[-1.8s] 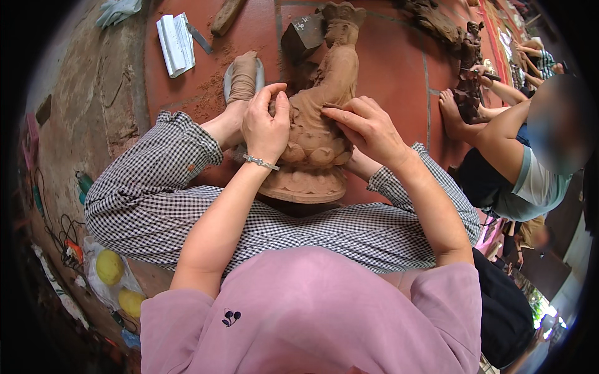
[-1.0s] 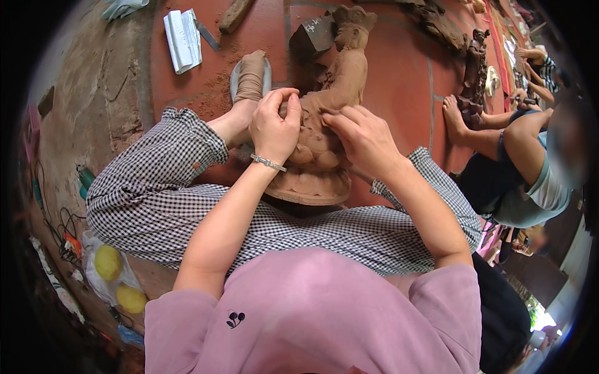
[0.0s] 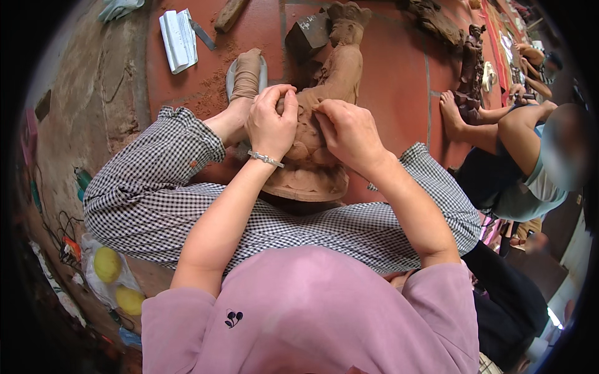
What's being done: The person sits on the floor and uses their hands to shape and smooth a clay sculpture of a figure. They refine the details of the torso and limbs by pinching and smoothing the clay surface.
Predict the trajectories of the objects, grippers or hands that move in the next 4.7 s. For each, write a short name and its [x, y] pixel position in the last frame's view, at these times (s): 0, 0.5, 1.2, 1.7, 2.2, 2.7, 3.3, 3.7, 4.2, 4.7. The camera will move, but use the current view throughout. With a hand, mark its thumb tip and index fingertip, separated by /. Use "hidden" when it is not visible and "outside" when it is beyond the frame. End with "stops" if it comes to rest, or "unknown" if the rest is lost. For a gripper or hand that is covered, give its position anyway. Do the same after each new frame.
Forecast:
brown seated figure statue: [322, 108] [321, 110] [322, 108] [322, 109] [322, 110] [333, 105] [334, 108] stops
small piece of sandpaper: [314, 107] [323, 113] [317, 114] [323, 115] [325, 118] [326, 115] [327, 113] [322, 108] [335, 107] [338, 93]
left hand: [291, 94]/[291, 93] [292, 95]/[292, 93] [291, 94]/[291, 93] [291, 95]/[291, 94] [291, 95]/[291, 94] [341, 141]/[327, 133] [322, 108]/[316, 106] [319, 109]/[313, 105] [330, 105]/[328, 104] [334, 90]/[331, 88]
right hand: [320, 119]/[321, 113] [336, 126]/[330, 119] [331, 122]/[324, 114] [338, 123]/[326, 114] [339, 124]/[328, 116] [338, 162]/[339, 150] [334, 135]/[345, 125] [329, 133]/[343, 124] [325, 134]/[342, 124] [324, 134]/[339, 124]

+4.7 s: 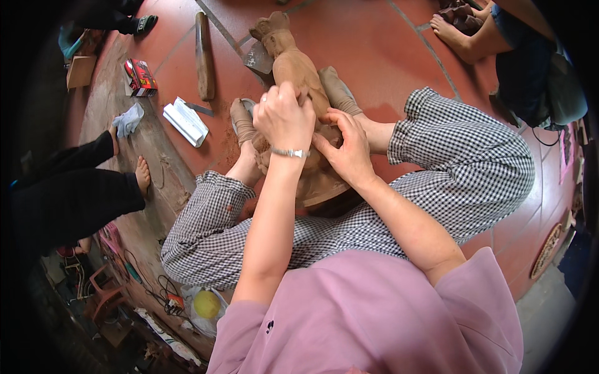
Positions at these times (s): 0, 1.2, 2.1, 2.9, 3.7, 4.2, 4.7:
small piece of sandpaper: [303, 97] [296, 114] [290, 111] [297, 116] [301, 114] [287, 130] [298, 125]
left hand: [300, 97]/[294, 98] [288, 119]/[282, 120] [289, 109]/[285, 107] [298, 112]/[289, 118] [300, 109]/[291, 113] [282, 129]/[280, 127] [294, 128]/[292, 125]
right hand: [311, 139]/[324, 121] [308, 139]/[323, 123] [319, 129]/[326, 122] stops

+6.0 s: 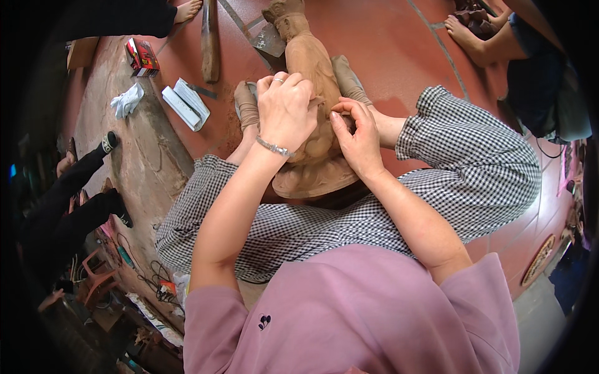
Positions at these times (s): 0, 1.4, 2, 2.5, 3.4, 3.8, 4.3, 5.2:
brown seated figure statue: [316, 103] [308, 103] [315, 101] [308, 103] [304, 105] stops
small piece of sandpaper: [317, 100] [293, 115] [317, 105] [291, 115] [305, 111] [311, 121] [296, 115] [305, 118]
left hand: [310, 99]/[303, 102] [288, 114]/[287, 111] [310, 108]/[304, 107] [291, 117]/[286, 109] [286, 107]/[281, 104] [283, 107]/[282, 108] [281, 105]/[283, 108] [276, 108]/[281, 110]

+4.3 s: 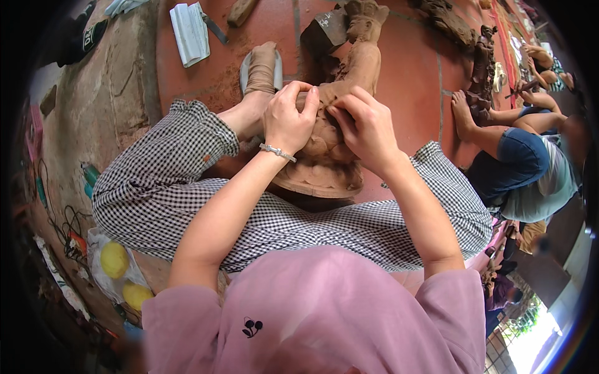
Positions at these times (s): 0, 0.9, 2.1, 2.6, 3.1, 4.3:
left hand: [315, 89]/[309, 92] [308, 89]/[305, 93] [304, 86]/[305, 92] stops
right hand: [334, 111]/[337, 107] [344, 121]/[343, 114] [335, 114]/[343, 116] [330, 111]/[334, 107] [338, 111]/[336, 103] [350, 116]/[346, 107]

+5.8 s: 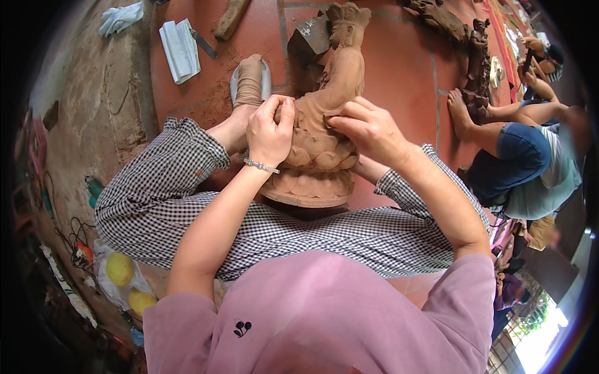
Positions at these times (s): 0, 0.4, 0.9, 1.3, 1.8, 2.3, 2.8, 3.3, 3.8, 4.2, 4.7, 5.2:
left hand: [290, 99]/[290, 103] [290, 100]/[290, 104] [291, 99]/[292, 103] [290, 99]/[291, 103] [290, 99]/[290, 103] [288, 100]/[289, 103] [288, 103]/[289, 104] [312, 99]/[306, 90] [319, 109]/[312, 97] [318, 110]/[313, 102] [314, 106]/[306, 100] [313, 99]/[302, 96]
right hand: [343, 130]/[332, 119] [320, 122]/[320, 119] [311, 102]/[318, 103] [317, 114]/[318, 110] [353, 131]/[340, 118] [350, 133]/[334, 117] [343, 135]/[330, 124] [335, 151]/[332, 123] [346, 120]/[355, 105] [338, 118]/[343, 110] [338, 118]/[344, 111] [334, 115]/[340, 109]

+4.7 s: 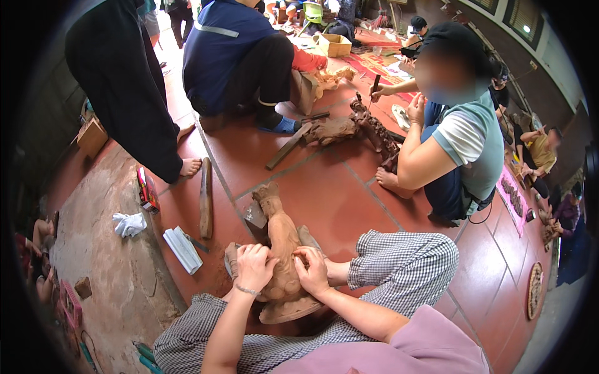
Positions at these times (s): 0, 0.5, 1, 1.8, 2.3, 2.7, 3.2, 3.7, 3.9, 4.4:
small piece of sandpaper: hidden hidden hidden hidden [280, 256] [281, 256] [290, 250] [264, 255] [257, 253] [278, 256]
left hand: [277, 260]/[269, 259] [274, 256]/[267, 258] [283, 248]/[275, 250] [286, 249]/[279, 250] [277, 259]/[268, 259] [280, 257]/[271, 258] [287, 253]/[279, 254] [262, 260]/[253, 258] [259, 259]/[249, 258] [275, 261]/[267, 260]

